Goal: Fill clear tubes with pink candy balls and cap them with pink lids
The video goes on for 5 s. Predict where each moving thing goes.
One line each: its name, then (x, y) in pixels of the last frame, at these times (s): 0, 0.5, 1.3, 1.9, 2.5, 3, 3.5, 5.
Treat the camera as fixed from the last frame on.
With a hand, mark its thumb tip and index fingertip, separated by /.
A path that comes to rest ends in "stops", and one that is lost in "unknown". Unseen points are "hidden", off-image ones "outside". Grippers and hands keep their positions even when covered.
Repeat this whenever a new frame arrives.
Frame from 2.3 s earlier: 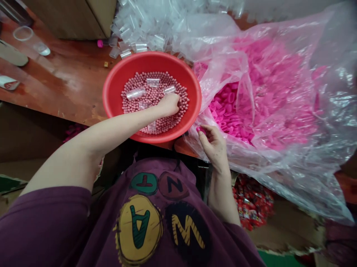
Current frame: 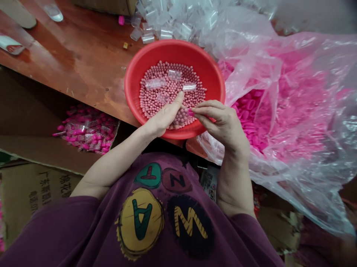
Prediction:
pink plastic lid: (191, 112) (202, 110) (197, 105) (204, 100) (185, 100) (185, 100) (183, 101) hidden
clear plastic tube: (162, 98) (162, 98) (162, 98) (162, 98) (162, 98) (162, 98) (162, 98) (175, 104)
left hand: (183, 85)/(189, 116) (181, 90)/(190, 112) (190, 110)/(193, 107) (187, 106)/(190, 108) (188, 102)/(188, 105) (189, 99)/(186, 102) (190, 105)/(187, 105) (162, 93)/(166, 94)
right hand: (192, 115)/(188, 113) (195, 112)/(193, 100) (201, 107)/(196, 99) (204, 103)/(200, 98) (191, 104)/(183, 98) (192, 107)/(197, 86) (174, 117)/(182, 94) (175, 107)/(171, 100)

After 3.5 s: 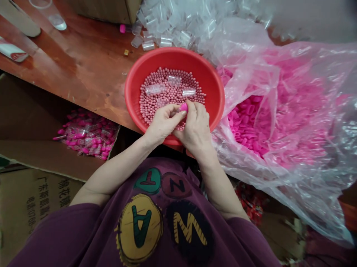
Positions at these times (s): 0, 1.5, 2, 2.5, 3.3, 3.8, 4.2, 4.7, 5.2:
clear plastic tube: (161, 102) (176, 110) (176, 102) (184, 107) (198, 115) (184, 108) (189, 107) (196, 105) (196, 118)
left hand: (190, 111)/(187, 112) (162, 100)/(166, 100) (174, 107)/(176, 107) unknown
right hand: (174, 123)/(182, 101) (175, 113)/(171, 105) (175, 104)/(182, 102) (212, 104)/(207, 103) (216, 112)/(207, 105) (231, 122)/(224, 118) (236, 136)/(231, 131) (228, 126)/(222, 122) (245, 123)/(237, 119)

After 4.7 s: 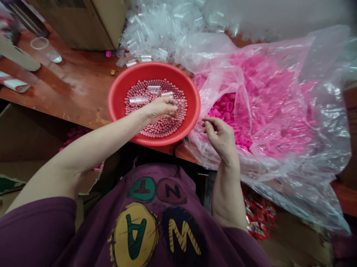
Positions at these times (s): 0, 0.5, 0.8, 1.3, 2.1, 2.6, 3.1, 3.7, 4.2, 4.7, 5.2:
clear plastic tube: (174, 108) (173, 119) (172, 124) (173, 120) (174, 118) (172, 115) (171, 115) (169, 116) (172, 116) (172, 117) (173, 120)
pink plastic lid: hidden hidden hidden hidden (195, 113) (186, 123) (187, 113) (185, 101) (186, 103) (184, 104) (181, 109)
left hand: (177, 110)/(176, 105) (175, 121)/(175, 114) (178, 120)/(174, 117) (175, 123)/(175, 115) (175, 124)/(175, 112) (170, 126)/(173, 109) (172, 124)/(171, 109) (175, 124)/(171, 111) (173, 116)/(171, 113) (172, 114)/(170, 112) (175, 117)/(174, 117)
right hand: (206, 123)/(200, 120) (223, 119)/(216, 116) (219, 117)/(215, 115) (215, 114)/(216, 108) (197, 109)/(202, 98) (181, 123)/(183, 120) (189, 114)/(190, 106) (189, 104)/(184, 92) (190, 104)/(185, 96) (185, 110)/(185, 99) (181, 116)/(180, 103)

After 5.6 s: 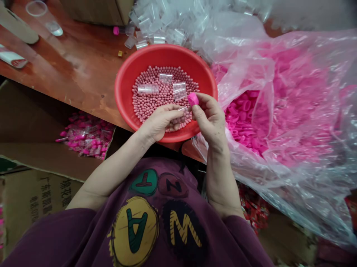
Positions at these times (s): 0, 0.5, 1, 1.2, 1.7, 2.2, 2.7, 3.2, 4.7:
pink plastic lid: (193, 99) (190, 100) (196, 96) (195, 100) (185, 103) (189, 105) (188, 105) (189, 105) (183, 107)
left hand: (187, 110)/(185, 111) (185, 113)/(184, 112) (185, 111)/(184, 107) (184, 108)/(181, 104) (187, 109)/(183, 106) (187, 108)/(184, 105) (186, 109)/(183, 107) (187, 109)/(185, 107) (188, 105)/(185, 104)
right hand: (192, 106)/(191, 94) (190, 105)/(188, 96) (195, 104)/(194, 93) (195, 106)/(194, 96) (188, 104)/(184, 102) (187, 107)/(190, 92) (188, 111)/(185, 105) (192, 110)/(190, 101) (188, 113)/(183, 107)

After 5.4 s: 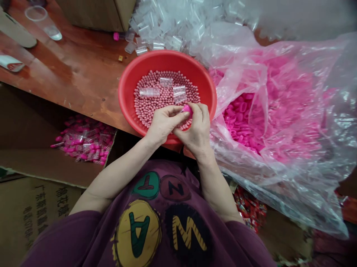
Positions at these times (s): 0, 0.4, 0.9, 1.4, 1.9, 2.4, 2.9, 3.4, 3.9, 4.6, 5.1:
clear plastic tube: (185, 120) (138, 113) hidden hidden hidden hidden hidden hidden hidden hidden hidden
pink plastic lid: (187, 109) (143, 103) hidden hidden hidden hidden hidden hidden hidden hidden hidden
clear plastic tube: (180, 98) (180, 98) (178, 98) (175, 99) (177, 103) (179, 107) (181, 112) (175, 116) (176, 116) (173, 115) (177, 115)
pink plastic lid: hidden hidden hidden hidden hidden hidden (221, 98) (191, 107) (190, 106) (193, 110) (182, 104)
left hand: (197, 112)/(188, 109) (142, 107)/(139, 100) (167, 89)/(170, 94) (186, 102)/(187, 100) (162, 107)/(162, 108) unknown
right hand: (176, 121)/(182, 102) (167, 126)/(171, 101) (183, 101)/(179, 102) (175, 110)/(172, 88) (239, 119)/(233, 113) (229, 112)/(228, 110) (210, 99)/(213, 90) (187, 106)/(187, 103) (188, 104)/(192, 104) (194, 111)/(189, 109) (184, 106)/(183, 104)

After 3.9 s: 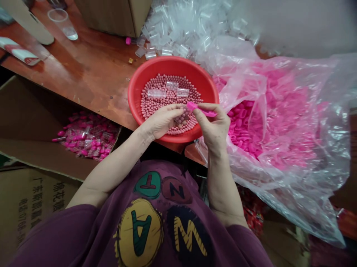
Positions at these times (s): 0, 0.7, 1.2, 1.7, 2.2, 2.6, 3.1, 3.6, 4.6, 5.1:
clear plastic tube: (182, 116) (179, 116) (183, 116) (184, 117) (184, 119) (182, 119) (168, 111) hidden hidden hidden
pink plastic lid: (196, 108) (199, 112) (189, 105) (189, 109) (188, 111) (184, 109) (171, 102) hidden hidden hidden
clear plastic tube: (183, 93) (183, 93) (183, 93) (183, 93) (183, 93) (183, 93) (183, 93) (182, 96) (180, 104) hidden
left hand: (188, 109)/(188, 110) (182, 101)/(187, 111) (191, 111)/(190, 110) (193, 111)/(191, 113) (194, 113)/(190, 115) (197, 112)/(188, 117) (176, 101)/(176, 100) (124, 99)/(126, 85) (180, 109)/(179, 109) (178, 110)/(178, 111)
right hand: (195, 106)/(198, 107) (200, 113)/(195, 111) (191, 108)/(190, 106) (192, 113)/(187, 112) (194, 113)/(192, 101) (177, 124)/(184, 104) (171, 122)/(177, 94) (187, 93)/(183, 95) (182, 114)/(183, 106) (240, 134)/(234, 131)

